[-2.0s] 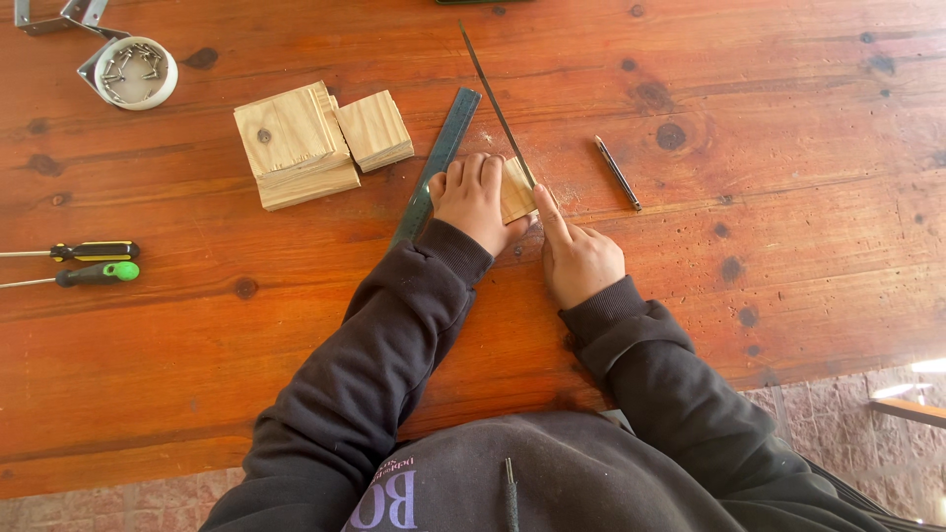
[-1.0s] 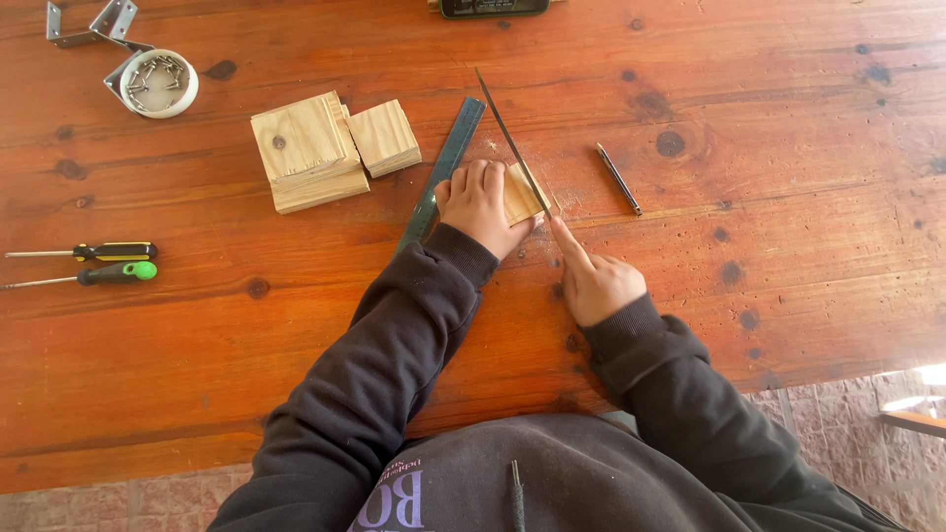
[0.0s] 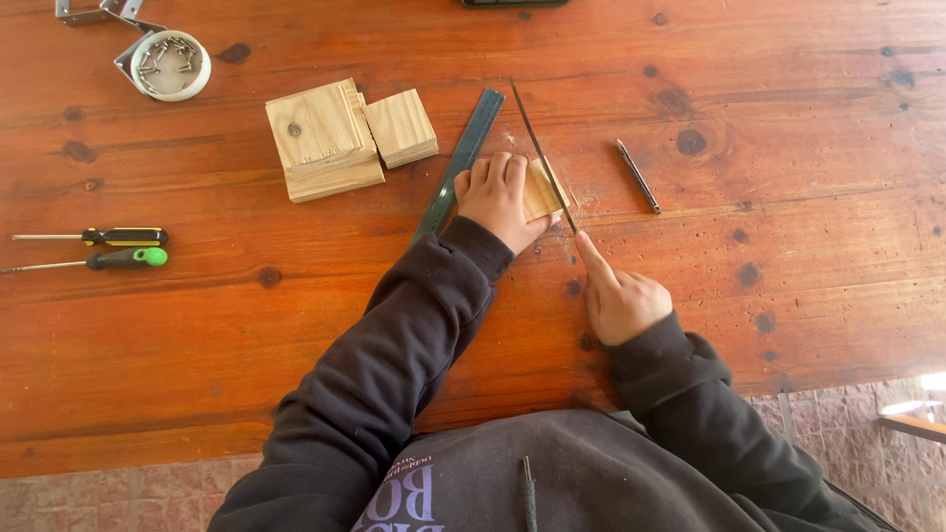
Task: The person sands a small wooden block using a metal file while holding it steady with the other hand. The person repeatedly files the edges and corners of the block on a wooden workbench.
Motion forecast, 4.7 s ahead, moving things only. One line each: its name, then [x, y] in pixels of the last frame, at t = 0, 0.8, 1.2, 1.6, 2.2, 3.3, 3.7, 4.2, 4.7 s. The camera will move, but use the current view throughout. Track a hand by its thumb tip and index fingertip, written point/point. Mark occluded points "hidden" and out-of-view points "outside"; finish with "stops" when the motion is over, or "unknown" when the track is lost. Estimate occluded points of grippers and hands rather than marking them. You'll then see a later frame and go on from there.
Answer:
metal file: [550, 174] [534, 144] [550, 178] [532, 140] [548, 177] [533, 144] [556, 190] [547, 169] [540, 154]
right hand: [595, 280]/[579, 234] [578, 243]/[563, 196] [598, 284]/[581, 236] [576, 239]/[560, 192] [597, 280]/[579, 235] [580, 241]/[563, 194] [602, 297]/[585, 250] [594, 273]/[578, 226] [581, 254]/[566, 208]

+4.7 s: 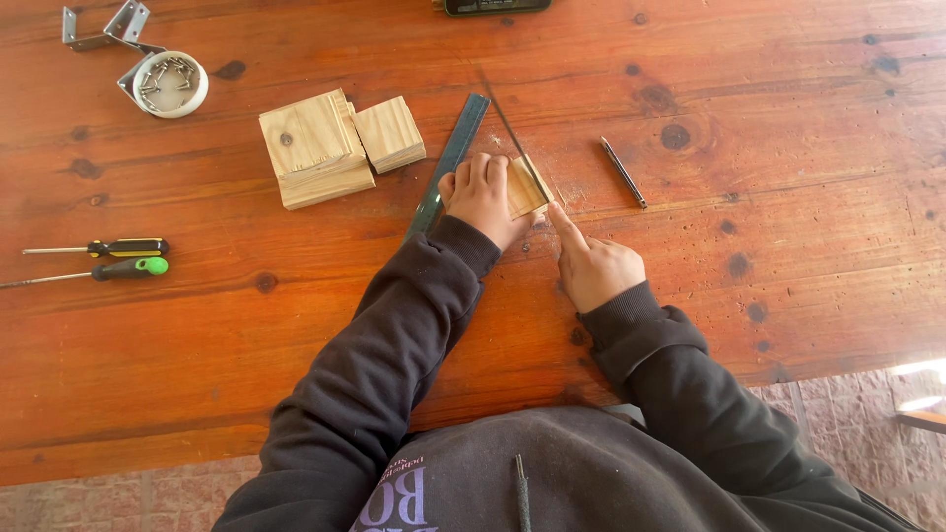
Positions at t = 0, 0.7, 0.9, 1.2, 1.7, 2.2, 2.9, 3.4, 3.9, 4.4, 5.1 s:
metal file: [523, 154] [526, 163] [525, 158] [521, 151] [501, 122] [494, 106] [510, 135] [517, 148] [506, 129] stops
right hand: [568, 250]/[551, 205] [581, 259]/[561, 216] [576, 249]/[557, 211] [568, 236]/[552, 203] [551, 208]/[535, 173] [544, 192]/[529, 159] [563, 222]/[545, 191] [571, 234]/[550, 204] [556, 214]/[537, 180] stops

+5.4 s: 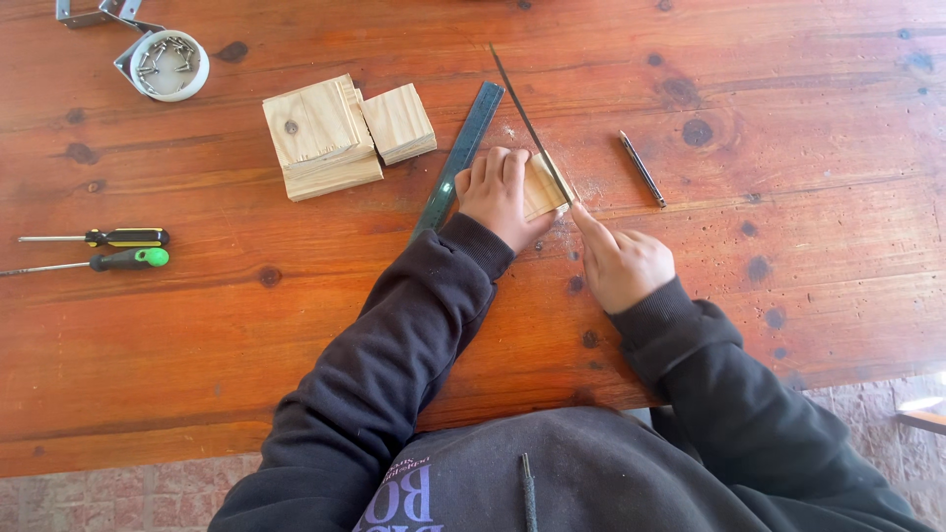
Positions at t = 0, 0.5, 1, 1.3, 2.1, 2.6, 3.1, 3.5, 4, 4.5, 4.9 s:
metal file: [541, 149] [527, 128] [526, 124] [537, 142] [546, 158] [522, 118] [532, 132] [556, 175] [530, 130] [548, 159] [550, 165]
right hand: [589, 242]/[572, 207] [578, 218]/[561, 184] [573, 213]/[556, 179] [589, 237]/[569, 200] [598, 256]/[582, 220] [569, 209]/[556, 173] [579, 228]/[565, 191] [610, 274]/[592, 239] [579, 221]/[564, 185] [601, 258]/[588, 224] [605, 260]/[591, 227]

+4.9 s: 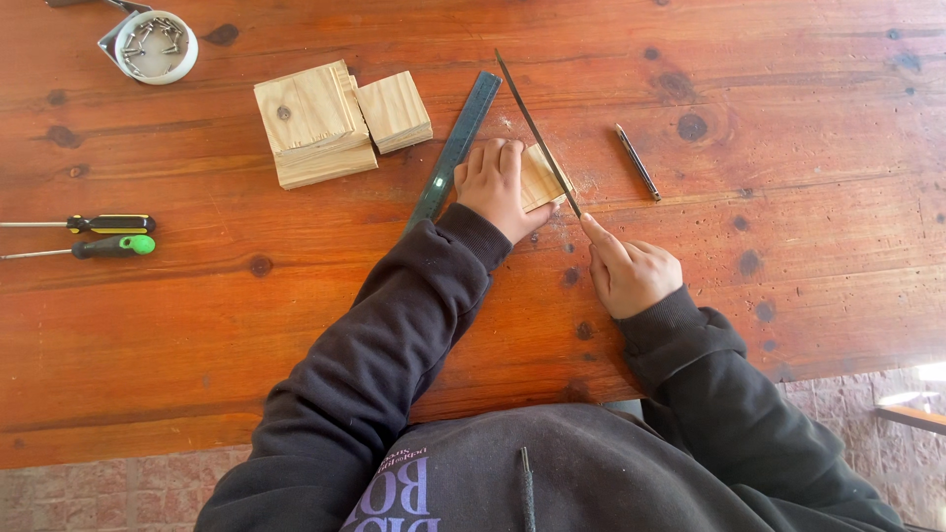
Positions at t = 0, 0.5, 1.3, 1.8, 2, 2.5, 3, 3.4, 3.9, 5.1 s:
metal file: [547, 157] [520, 108] [552, 163] [522, 114] [522, 117] [551, 165] [517, 109] [506, 91] [520, 117] [536, 130]
right hand: [599, 252]/[586, 219] [566, 201]/[552, 167] [601, 265]/[585, 229] [565, 204]/[552, 170] [567, 209]/[553, 172] [603, 263]/[587, 227] [561, 197]/[547, 162] [549, 171]/[537, 140] [567, 202]/[550, 167] [577, 228]/[566, 194]

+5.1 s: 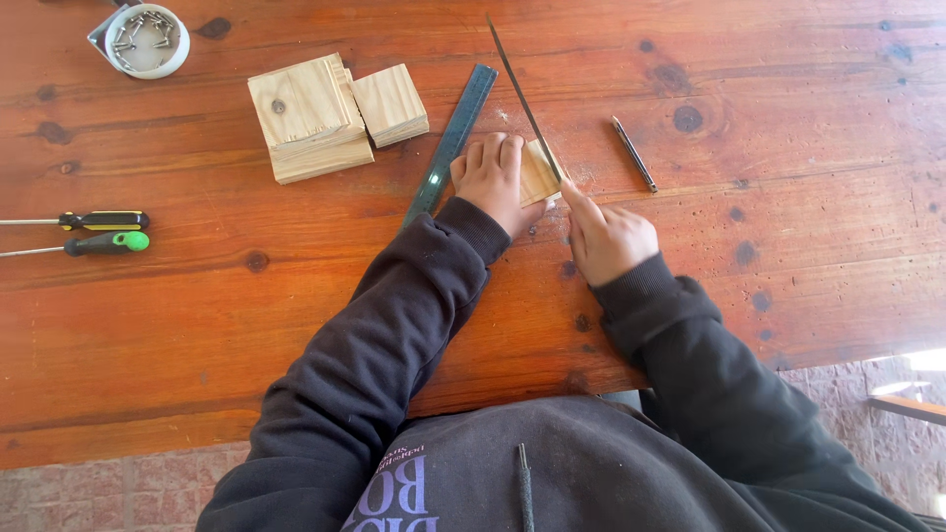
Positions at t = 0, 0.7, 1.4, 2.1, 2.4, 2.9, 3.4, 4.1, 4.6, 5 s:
right hand: [574, 221]/[563, 186] [578, 222]/[564, 189] [573, 213]/[560, 180] [579, 228]/[564, 192] [574, 218]/[563, 181] [579, 220]/[571, 163] [573, 212]/[555, 162] [572, 213]/[553, 161] [582, 237]/[563, 181] [583, 240]/[563, 187]

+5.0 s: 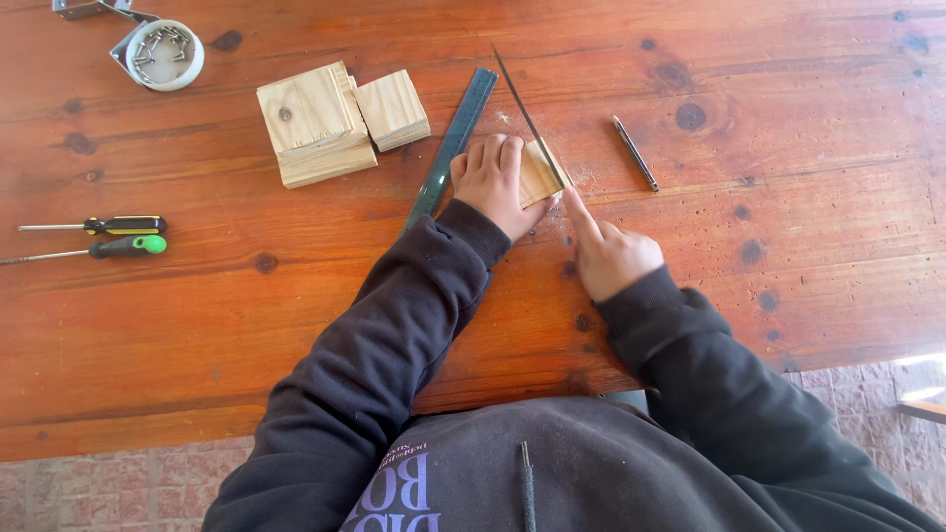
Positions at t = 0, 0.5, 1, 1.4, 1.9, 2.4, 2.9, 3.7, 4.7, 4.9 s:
metal file: [537, 137] [553, 166] [533, 129] [533, 126] [554, 167] [548, 165] [549, 168] [538, 147] [543, 156] [522, 118]
right hand: [586, 241]/[564, 187] [606, 274]/[584, 223] [580, 240]/[563, 181] [580, 230]/[560, 176] [601, 277]/[582, 223] [596, 274]/[578, 220] [595, 270]/[578, 221] [590, 249]/[568, 194] [594, 264]/[572, 210] [571, 202]/[551, 153]

